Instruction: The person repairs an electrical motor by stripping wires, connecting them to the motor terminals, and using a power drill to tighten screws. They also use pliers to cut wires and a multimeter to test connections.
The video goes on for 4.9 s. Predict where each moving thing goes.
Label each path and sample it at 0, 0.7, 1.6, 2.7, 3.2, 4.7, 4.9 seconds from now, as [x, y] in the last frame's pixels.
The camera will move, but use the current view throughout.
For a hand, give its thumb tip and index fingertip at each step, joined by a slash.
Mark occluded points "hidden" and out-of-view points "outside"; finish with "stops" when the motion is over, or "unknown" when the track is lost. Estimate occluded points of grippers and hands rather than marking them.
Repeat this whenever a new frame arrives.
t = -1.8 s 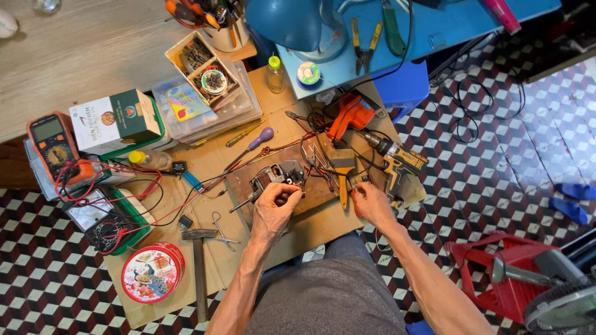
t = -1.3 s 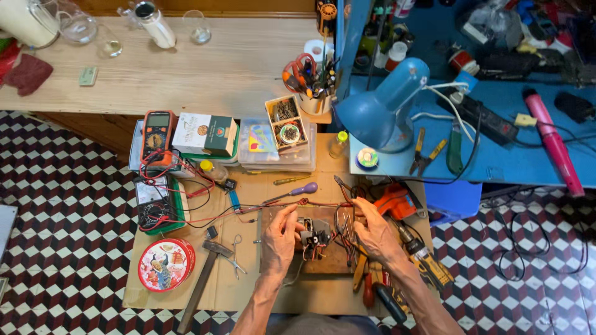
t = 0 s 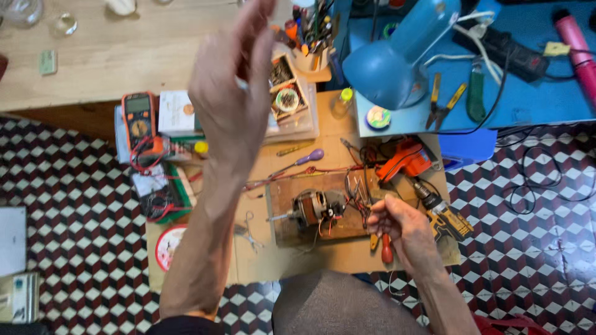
large red-handled scissors: hidden [450, 248] [359, 300] [390, 275] [387, 273] [368, 266] [365, 264]
short red motor wire: hidden [346, 236] [327, 226] hidden hidden hidden hidden
left hand: [269, 46]/[261, 28] [343, 254]/[336, 236] [322, 236]/[322, 223] [339, 228]/[358, 221] [337, 232]/[358, 222] [319, 210]/[333, 212] [317, 206]/[329, 215]
right hand: [392, 199]/[373, 208] [421, 268]/[417, 253] [354, 294]/[353, 303] [354, 260]/[362, 256] [354, 255]/[365, 250] [338, 257]/[354, 252] [336, 257]/[351, 251]

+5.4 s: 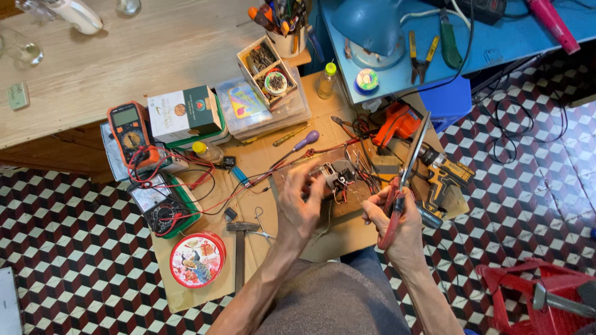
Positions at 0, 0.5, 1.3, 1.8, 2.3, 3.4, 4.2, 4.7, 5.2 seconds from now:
large red-handled scissors: [401, 186] [418, 169] [396, 177] [390, 182] [382, 224] [380, 225] [379, 228] [382, 222] [406, 177]
short red motor wire: [343, 193] [343, 193] [343, 193] [343, 193] [343, 193] [341, 190] [342, 193] [349, 188] [360, 186]
left hand: [326, 182]/[325, 167] [286, 78]/[284, 78] [284, 27]/[281, 21] [317, 145]/[318, 142] [341, 214]/[335, 191] [335, 186]/[336, 187] [326, 198]/[333, 200] [328, 196]/[334, 198] [348, 198]/[342, 195]
right hand: [367, 207]/[380, 195] [381, 190]/[389, 182] [380, 195]/[389, 186] [376, 196]/[382, 204] [368, 239]/[372, 239] [369, 239]/[369, 241] [368, 244]/[371, 246] [370, 235]/[372, 243] [394, 191]/[418, 180]

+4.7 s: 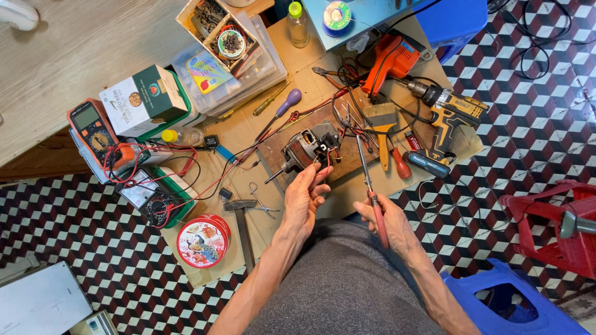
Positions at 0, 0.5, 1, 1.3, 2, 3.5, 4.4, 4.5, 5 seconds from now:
large red-handled scissors: [371, 191] [404, 128] [393, 123] stops
short black heat-shrink tube: hidden hidden hidden [244, 163] [244, 163] [243, 165] [222, 163] [222, 162] [264, 147]
short red motor wire: [328, 160] [338, 161] [315, 171] [328, 170] [324, 164] stops
left hand: [309, 168]/[319, 166] [330, 169]/[327, 162] [310, 182]/[314, 177] [247, 200]/[261, 201] [234, 186]/[229, 179] [250, 167]/[242, 159] [226, 171]/[225, 157] [223, 171]/[224, 156] [257, 152]/[263, 129]
right hand: [357, 205]/[363, 210] [391, 145]/[419, 129] [360, 152]/[365, 141] [344, 179]/[347, 173] [334, 217]/[342, 205] [338, 219]/[346, 207] [317, 222]/[320, 213] [309, 222]/[311, 219] [276, 133]/[270, 134]

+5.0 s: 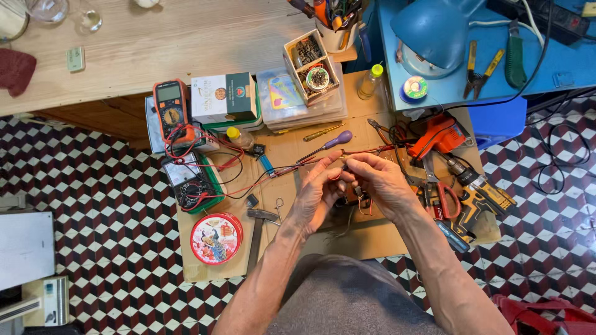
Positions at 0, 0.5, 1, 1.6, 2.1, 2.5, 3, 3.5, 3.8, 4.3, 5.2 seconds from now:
short black heat-shrink tube: [343, 167] [367, 150] [371, 141] [305, 203] [269, 191] [359, 202] hidden hidden hidden hidden hidden
left hand: [335, 170]/[339, 153] [359, 155]/[362, 137] [364, 147]/[368, 132] [298, 199]/[307, 200] [271, 200]/[273, 198] [354, 207]/[355, 204] [327, 198]/[329, 198] [265, 214]/[266, 214] [276, 197]/[275, 189] [288, 190]/[283, 185] [297, 180]/[295, 178]
right hand: [355, 159]/[345, 159] [382, 146]/[367, 150] [390, 137]/[387, 124] [302, 186]/[296, 167] [312, 227]/[313, 213] [357, 210]/[348, 201] [455, 103]/[452, 111] [393, 156]/[393, 149] [362, 170]/[363, 165] [366, 173]/[369, 168] [372, 172]/[375, 166]

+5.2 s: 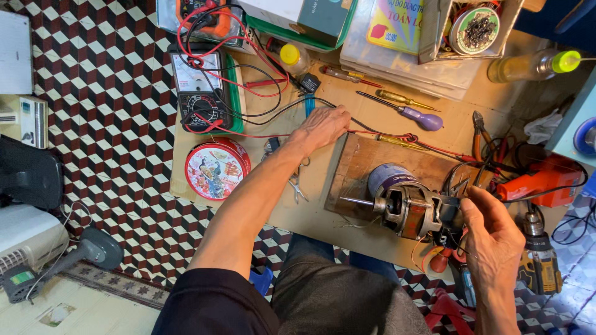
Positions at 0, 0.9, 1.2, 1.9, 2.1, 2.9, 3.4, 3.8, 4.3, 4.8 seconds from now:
purple-handled screwdriver: [406, 112] [406, 112] [408, 111] [403, 125] [402, 117] stops
hammer: [262, 187] [262, 187] [262, 187] [262, 187] [262, 187] [270, 199] [257, 189] stops
yellow tester screwdriver: [402, 99] [402, 99] [402, 99] [377, 96] [371, 95] [387, 101] stops
short black heat-shrink tube: hidden [338, 108] [309, 118] [302, 178] [298, 187] [285, 193] [306, 166] [334, 153] [306, 121] [296, 95]
left hand: [346, 129]/[345, 124] [343, 124]/[344, 109] [319, 126]/[313, 117] [302, 187]/[302, 185] [299, 191]/[293, 188] [285, 197]/[278, 195] [307, 171]/[301, 169] [335, 159]/[328, 154] [307, 128]/[302, 123] [301, 95]/[294, 92]
right hand: [468, 203]/[473, 190] [419, 152]/[410, 141] [430, 127]/[425, 116] [372, 103]/[366, 76] [371, 101]/[365, 84] [450, 126]/[450, 106] [515, 171]/[515, 158] [499, 236]/[501, 222] [480, 269]/[483, 256] [450, 266]/[456, 253]

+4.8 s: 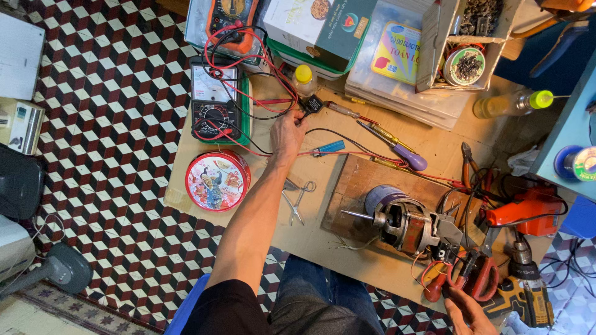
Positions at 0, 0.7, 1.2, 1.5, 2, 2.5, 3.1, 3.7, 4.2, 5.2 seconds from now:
short black heat-shrink tube: [302, 118] [309, 145] [414, 324] [415, 327] outside [453, 328] [423, 278] [413, 272] [420, 279] [423, 271]
black box capacitor with leads: [312, 104] [296, 139] [295, 122] stops
short red motor wire: [426, 274] [426, 274] [426, 274] [426, 274] [426, 274] [426, 274] [434, 272] [436, 272] [422, 253] [428, 259]
left hand: [306, 118]/[300, 115] [308, 150]/[304, 146] outside/[403, 332] outside/[402, 334] [362, 246]/[368, 234] [388, 232]/[383, 223] [420, 283]/[423, 277] [410, 287]/[426, 282] [412, 245]/[413, 246] [418, 251]/[417, 248]
right hand: [447, 299]/[452, 286] [453, 289]/[454, 278] [425, 323]/[419, 301] [433, 329]/[430, 314] outside outside/[471, 334] [437, 285]/[435, 269] [420, 278]/[402, 282] [429, 284]/[413, 279] [434, 283]/[419, 278]

